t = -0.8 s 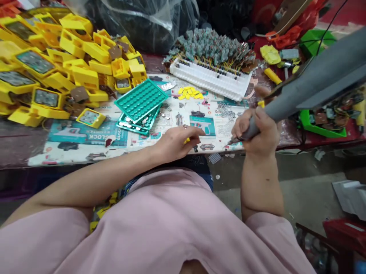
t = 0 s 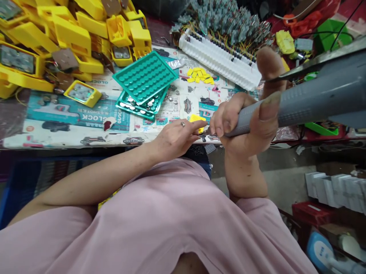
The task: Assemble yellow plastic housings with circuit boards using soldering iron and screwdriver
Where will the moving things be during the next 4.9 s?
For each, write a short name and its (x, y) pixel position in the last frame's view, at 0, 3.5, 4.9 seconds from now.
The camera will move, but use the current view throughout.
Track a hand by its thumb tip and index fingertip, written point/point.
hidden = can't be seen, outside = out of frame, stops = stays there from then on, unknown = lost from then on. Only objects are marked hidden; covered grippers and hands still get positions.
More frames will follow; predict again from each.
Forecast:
grey electric screwdriver: (306, 99) (280, 93) (280, 93)
small yellow plastic housing: (83, 94) (145, 129) (163, 131)
small grey-green circuit board: (81, 92) (143, 129) (162, 131)
left hand: (198, 135)/(205, 125) (157, 136)/(148, 107) (169, 141)/(163, 110)
right hand: (258, 106)/(265, 54) (198, 131)/(203, 118) unknown

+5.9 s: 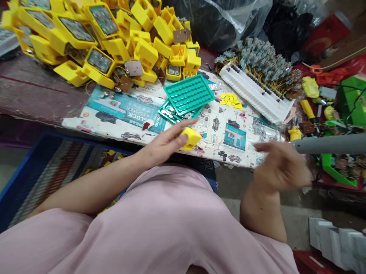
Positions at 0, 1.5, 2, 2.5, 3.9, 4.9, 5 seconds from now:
small yellow plastic housing: (190, 139) (185, 131) (182, 130) (183, 132) (187, 133) (190, 132) (190, 133)
left hand: (189, 136)/(198, 122) (182, 129)/(186, 112) (186, 131)/(183, 116) (186, 131)/(183, 118) (195, 133)/(188, 124) (194, 134)/(191, 120) (195, 135)/(192, 122)
right hand: (259, 144)/(248, 138) (204, 124)/(200, 122) (197, 131)/(194, 129) (200, 128)/(196, 126) (204, 124)/(201, 118) (199, 145)/(190, 142) (199, 145)/(191, 141)

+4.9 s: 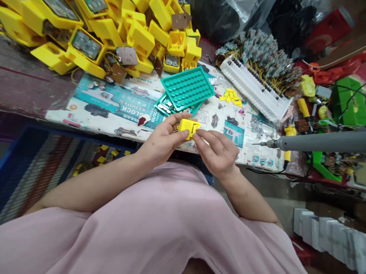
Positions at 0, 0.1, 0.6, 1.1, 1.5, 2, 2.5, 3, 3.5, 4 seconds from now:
small yellow plastic housing: (189, 129) (189, 130) (188, 133) (192, 136) (188, 129) (196, 140) (194, 141) (193, 141) (190, 149) (193, 146)
small grey-green circuit board: hidden hidden hidden hidden hidden (195, 142) (194, 141) (193, 142) (188, 151) (192, 147)
left hand: (193, 131)/(191, 116) (195, 133)/(191, 118) (193, 136)/(192, 121) (193, 138)/(196, 124) (184, 121)/(192, 117) (198, 131)/(202, 123) (199, 142)/(199, 126) (199, 141)/(200, 127) (188, 154)/(197, 136) (196, 144)/(200, 133)
right hand: (198, 143)/(190, 139) (198, 143)/(190, 139) (193, 142)/(191, 140) (190, 141)/(195, 122) (190, 149)/(193, 126) (200, 147)/(200, 136) (200, 137)/(197, 134) (195, 139)/(201, 127) (192, 161)/(194, 149) (197, 150)/(199, 139)

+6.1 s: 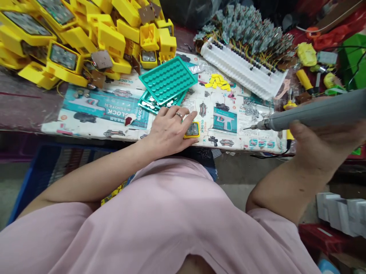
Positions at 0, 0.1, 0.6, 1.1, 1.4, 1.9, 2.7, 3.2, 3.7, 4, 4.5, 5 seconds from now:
grey electric screwdriver: (323, 111) (322, 112) (306, 89) (289, 107) (359, 55) (326, 5) (279, 83) (275, 76) (272, 70) (283, 73) (308, 80) (305, 106)
small grey-green circuit board: (192, 129) (193, 129) (194, 127) (192, 132) (190, 130) (190, 132) (192, 129) (191, 130) (193, 129) (192, 128) (192, 127) (187, 122)
left hand: (195, 138)/(193, 115) (192, 136)/(192, 120) (194, 136)/(197, 111) (199, 143)/(197, 111) (191, 136)/(203, 111) (315, 46)/outside (193, 139)/(191, 117) (191, 135)/(191, 121) (191, 136)/(192, 118) (197, 134)/(193, 121) (190, 128)/(196, 120) (185, 124)/(190, 115)
right hand: (287, 125)/outside (288, 132)/(359, 80) (260, 119)/(302, 86) (253, 142)/(292, 66) (251, 90)/(265, 64) unknown

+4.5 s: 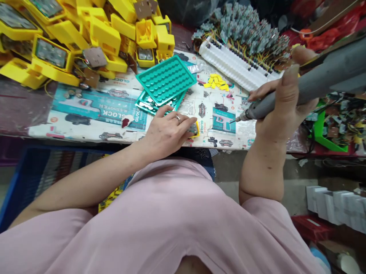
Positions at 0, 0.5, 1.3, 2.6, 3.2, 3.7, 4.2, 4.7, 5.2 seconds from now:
grey electric screwdriver: (312, 85) (288, 139) stops
small yellow plastic housing: (193, 129) (189, 129) (186, 131) (182, 131) (182, 131) (182, 131) (183, 132) (179, 131) (175, 134)
small grey-green circuit board: (193, 129) (188, 124) (172, 122) (163, 125) (162, 129) (161, 129) (161, 130) (164, 131) (169, 130)
left hand: (191, 129)/(196, 121) (185, 125)/(190, 116) (176, 125)/(176, 111) (164, 119)/(165, 114) (160, 127)/(166, 116) (159, 129)/(164, 118) (160, 130)/(165, 120) (164, 137)/(168, 121) (168, 136)/(173, 111)
right hand: (287, 72)/(284, 62) (260, 140)/(248, 122) (186, 138)/(191, 108) (183, 140)/(182, 116) (190, 128)/(187, 122) (186, 129)/(183, 117) (187, 130)/(184, 126) (173, 130)/(172, 117) (170, 133)/(170, 113)

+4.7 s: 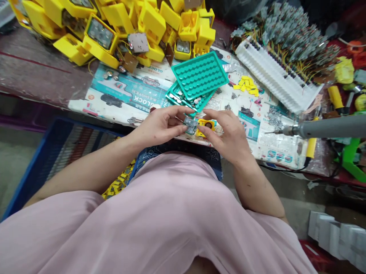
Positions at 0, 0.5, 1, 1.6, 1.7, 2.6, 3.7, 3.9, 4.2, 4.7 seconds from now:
small yellow plastic housing: (206, 129) (201, 131) (205, 128) (205, 129) (205, 129) (213, 122) (210, 131) (208, 131) stops
small grey-green circuit board: (190, 126) (196, 126) (194, 132) (188, 131) (186, 131) (189, 120) (192, 117) (192, 117) (186, 124) (194, 124)
left hand: (189, 131)/(194, 117) (192, 131)/(202, 107) (193, 132)/(200, 113) (189, 124)/(195, 110) (187, 124)/(192, 113) (187, 114)/(193, 112) (194, 127)/(194, 114) (195, 124)/(193, 115) (185, 126)/(189, 120) (193, 125)/(194, 120)
right hand: (199, 127)/(200, 113) (197, 128)/(199, 109) (196, 134)/(197, 114) (208, 133)/(208, 118) (203, 140)/(206, 116) (224, 107)/(213, 128) (213, 134)/(210, 124) (209, 140)/(209, 125) (205, 144)/(206, 128) (198, 126)/(195, 117)

